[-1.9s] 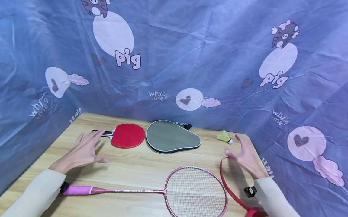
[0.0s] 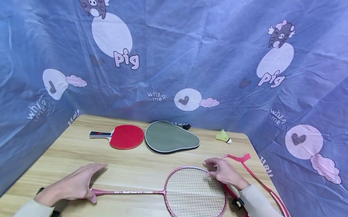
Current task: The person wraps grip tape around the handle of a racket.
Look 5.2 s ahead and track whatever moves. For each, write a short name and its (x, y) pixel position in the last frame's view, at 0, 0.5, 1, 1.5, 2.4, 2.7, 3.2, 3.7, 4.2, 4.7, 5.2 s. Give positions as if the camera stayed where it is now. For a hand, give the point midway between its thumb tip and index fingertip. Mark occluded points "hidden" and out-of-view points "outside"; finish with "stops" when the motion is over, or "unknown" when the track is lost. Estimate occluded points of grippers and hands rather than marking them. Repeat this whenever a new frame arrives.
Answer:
pink badminton racket: (163, 192) (163, 192) (163, 192) (162, 192) (168, 179) (173, 173) (178, 166) (178, 167) (179, 164) (174, 142) (160, 123)
left hand: (105, 186) (100, 194) (95, 198) (95, 197) (105, 191) (108, 191) (122, 189) (131, 191) (131, 195) (138, 194) (145, 189)
right hand: (209, 170) (210, 176) (214, 177) (216, 177) (219, 158) (220, 148) (222, 137) (219, 135) (222, 130) (224, 125) (211, 133)

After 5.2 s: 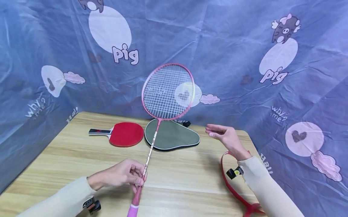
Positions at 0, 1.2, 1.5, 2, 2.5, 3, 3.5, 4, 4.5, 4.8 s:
pink badminton racket: (160, 121) (125, 100) (121, 101) (113, 106) (110, 112) (108, 117) (106, 120) stops
left hand: (145, 187) (158, 148) (160, 145) (160, 138) (162, 138) (169, 143) stops
right hand: (211, 130) (183, 155) (180, 161) (183, 159) (187, 153) (186, 153) (186, 153) (185, 153) (186, 154) (196, 148)

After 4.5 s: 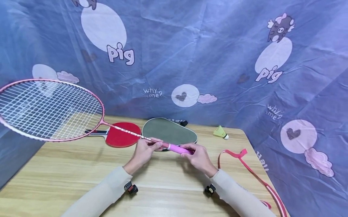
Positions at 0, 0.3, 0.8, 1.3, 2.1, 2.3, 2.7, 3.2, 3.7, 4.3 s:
red grip tape: (237, 156) (237, 156) (237, 156) (237, 156) (235, 193) (236, 194) (235, 193) (229, 191) (226, 190) (221, 190)
right hand: (184, 153) (194, 146) (227, 138) (249, 148) (251, 153) (250, 153) (249, 152) (243, 135) (231, 129) (209, 126)

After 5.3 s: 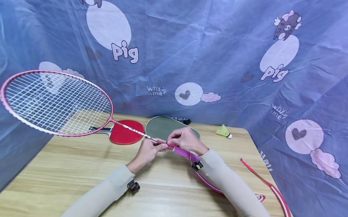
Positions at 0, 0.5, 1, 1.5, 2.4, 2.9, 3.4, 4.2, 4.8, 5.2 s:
red grip tape: (213, 187) (211, 188) (208, 182) (205, 181) stops

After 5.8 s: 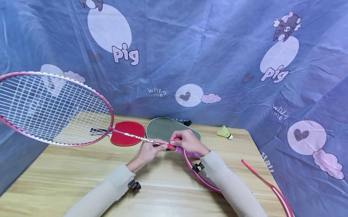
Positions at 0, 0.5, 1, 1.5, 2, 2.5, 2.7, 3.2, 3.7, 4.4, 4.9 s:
pink badminton racket: (111, 130) (111, 134) (110, 137) (108, 141) (109, 133) stops
red grip tape: (207, 183) (207, 185) (206, 186) (191, 170) (191, 167) (207, 184) (207, 183) (207, 183) (206, 185) (193, 168) (207, 183)

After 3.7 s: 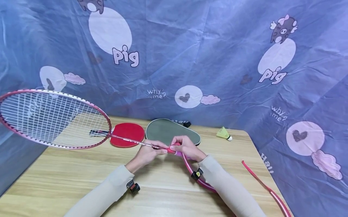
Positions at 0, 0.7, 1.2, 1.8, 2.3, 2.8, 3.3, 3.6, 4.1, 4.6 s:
red grip tape: (206, 185) (192, 168) (206, 183) (206, 182) (205, 185) (205, 186) (204, 185) (203, 184) (203, 181) (208, 182)

